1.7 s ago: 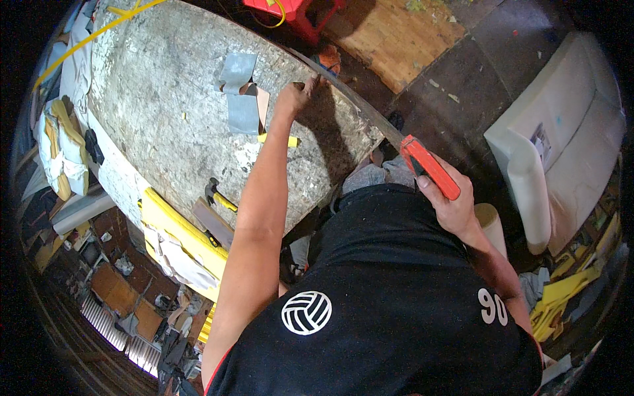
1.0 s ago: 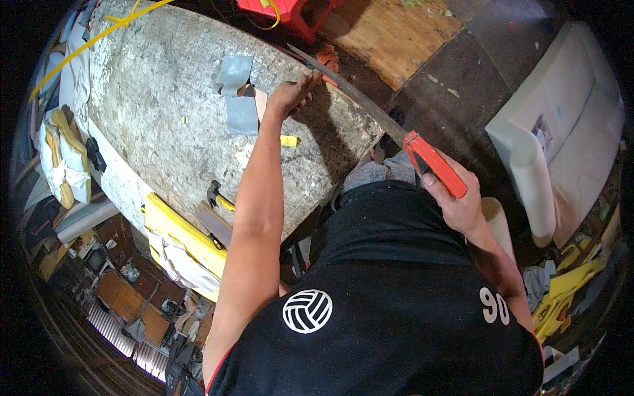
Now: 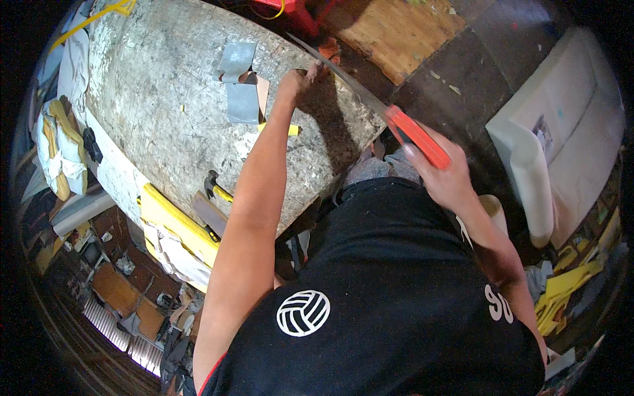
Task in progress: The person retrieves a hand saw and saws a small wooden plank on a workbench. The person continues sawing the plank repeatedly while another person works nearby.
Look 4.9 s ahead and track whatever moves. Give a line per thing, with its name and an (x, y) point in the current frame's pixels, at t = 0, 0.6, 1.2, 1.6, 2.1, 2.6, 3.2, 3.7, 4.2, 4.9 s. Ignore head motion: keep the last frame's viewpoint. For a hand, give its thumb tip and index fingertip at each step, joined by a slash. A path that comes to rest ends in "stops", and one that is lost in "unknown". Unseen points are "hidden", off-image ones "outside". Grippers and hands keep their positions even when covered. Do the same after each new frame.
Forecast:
hand saw with red handle: (378, 106) (392, 114) (375, 101) (390, 111) (349, 75) (338, 77) (343, 79) (347, 83) (361, 95) (355, 89)
left hand: (317, 65)/(304, 83) (315, 61)/(304, 82) (313, 60)/(304, 82) (314, 62)/(303, 81) (320, 64)/(306, 80) (327, 82)/(308, 74) (330, 77)/(308, 78) stops
right hand: (412, 153)/(413, 129) (423, 152)/(423, 128) (413, 142)/(412, 120) (417, 142)/(416, 123) (383, 108)/(381, 92) (366, 107)/(365, 85) (369, 108)/(368, 87) (381, 118)/(383, 98) (392, 126)/(388, 104) (388, 124)/(388, 100)

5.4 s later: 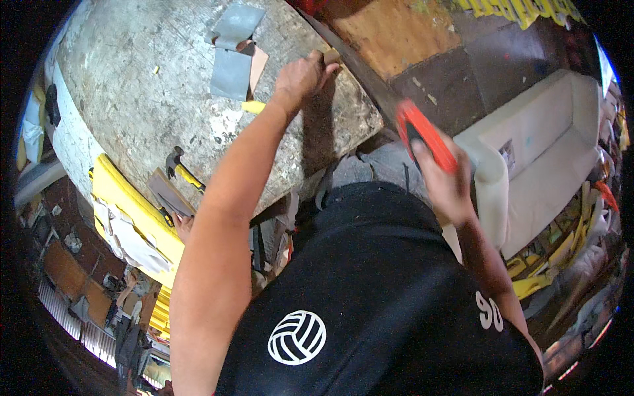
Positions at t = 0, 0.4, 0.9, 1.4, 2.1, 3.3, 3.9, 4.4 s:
hand saw with red handle: (386, 102) (376, 90) (359, 63) (382, 95) (360, 70) (379, 93) (352, 62) (396, 118)
left hand: (335, 66)/(311, 62) (337, 65)/(312, 61) (335, 66)/(310, 63) (335, 66)/(310, 63) (335, 64)/(310, 61) (336, 67)/(311, 64) (328, 52)/(306, 64) (314, 53)/(304, 67)
right hand: (407, 131)/(407, 108) (400, 122)/(402, 104) (392, 103)/(393, 90) (407, 126)/(406, 110) (391, 104)/(390, 87) (405, 129)/(405, 110) (376, 99)/(375, 79) (420, 156)/(421, 133)

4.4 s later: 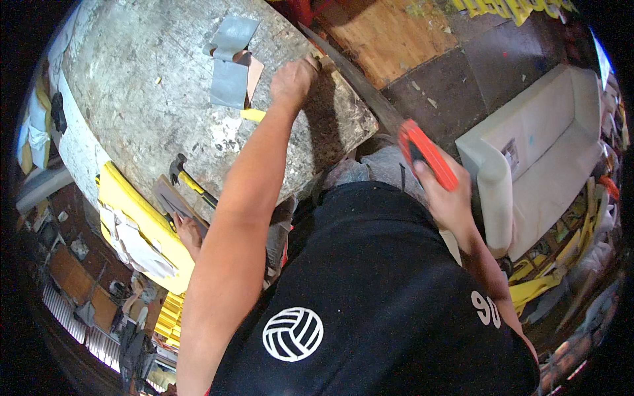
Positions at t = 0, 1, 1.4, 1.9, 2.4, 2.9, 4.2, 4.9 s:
hand saw with red handle: (388, 117) (349, 59) (351, 57) (366, 81) (395, 117) (366, 79) (376, 100) (388, 110)
right hand: (413, 154)/(415, 131) (379, 97)/(382, 87) (379, 96)/(382, 90) (393, 116)/(393, 102) (414, 144)/(414, 135) (393, 118)/(393, 106) (391, 142)/(396, 117) (408, 161)/(413, 134)

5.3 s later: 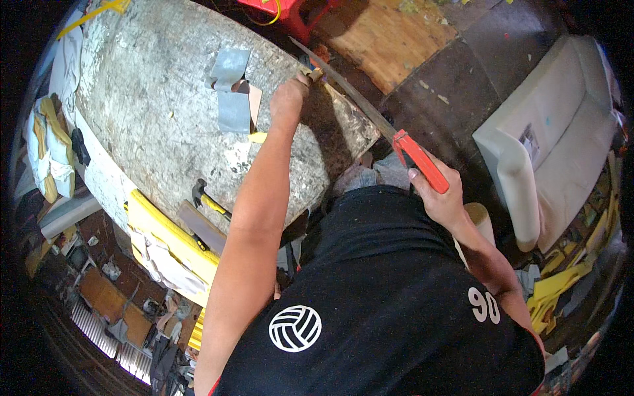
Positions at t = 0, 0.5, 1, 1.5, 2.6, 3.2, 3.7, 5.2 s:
hand saw with red handle: (384, 129) (389, 133) (388, 134) (384, 124) (381, 126) (396, 133) (383, 140) (389, 141)
left hand: (301, 73)/(296, 89) (302, 71)/(295, 88) (306, 71)/(294, 85) (321, 84)/(300, 87) (313, 91)/(297, 87) (320, 89)/(304, 91) (323, 90)/(302, 93) (304, 71)/(290, 85)
right hand: (412, 176)/(416, 151) (417, 182)/(421, 157) (418, 181)/(421, 156) (418, 170)/(418, 146) (405, 174)/(406, 148) (418, 182)/(423, 157) (408, 188)/(414, 163) (415, 187)/(416, 164)

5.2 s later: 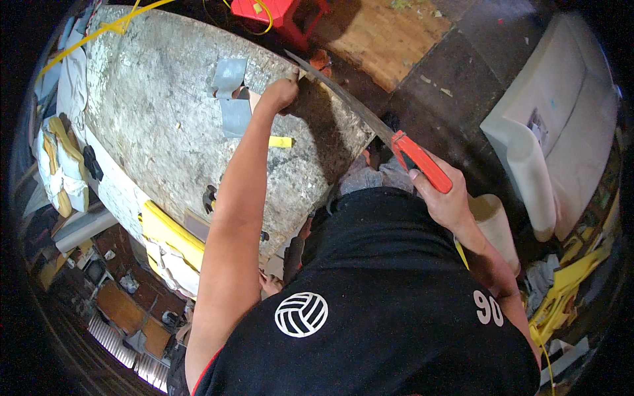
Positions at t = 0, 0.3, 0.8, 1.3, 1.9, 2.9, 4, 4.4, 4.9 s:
hand saw with red handle: (382, 132) (378, 129) (360, 114) (357, 106) (433, 117) (268, 112) (371, 81) (371, 90) (383, 104)
small wooden piece with metal tip: (296, 78) (301, 83) (300, 82) (298, 77) (291, 116) (291, 175) (295, 79) (299, 72) (300, 72)
left hand: (298, 76)/(287, 92) (295, 79)/(291, 92) (300, 78)/(297, 93) (302, 77)/(300, 93) (272, 108)/(302, 122) (279, 167)/(311, 170) (304, 82)/(289, 86) (306, 77)/(292, 79) (306, 76)/(292, 74)
right hand: (414, 175)/(413, 151) (413, 173)/(414, 148) (398, 155)/(396, 131) (392, 144)/(391, 124) (497, 177)/(493, 155) (327, 126)/(291, 115) (423, 114)/(413, 83) (425, 132)/(418, 98) (433, 143)/(429, 117)

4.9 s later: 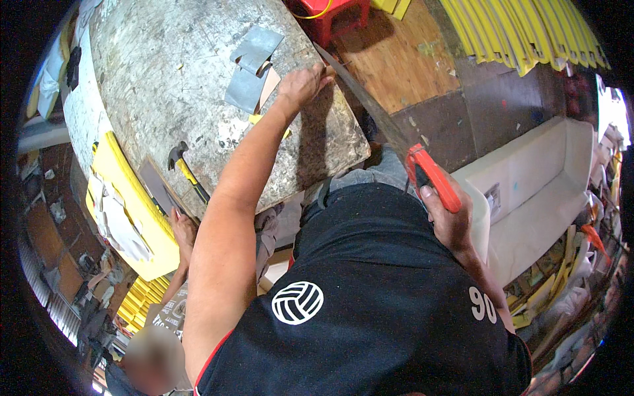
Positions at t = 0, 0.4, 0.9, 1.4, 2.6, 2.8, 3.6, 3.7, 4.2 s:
hand saw with red handle: (398, 142) (388, 126) (395, 138) (390, 130) (377, 128) (376, 131) (379, 138) (375, 129) (371, 120)
right hand: (426, 189)/(429, 167) (415, 175)/(417, 154) (419, 182)/(420, 164) (414, 177)/(419, 157) (394, 178)/(402, 155) (392, 181)/(401, 157) (394, 182)/(401, 158) (393, 174)/(400, 150) (391, 163)/(395, 142)

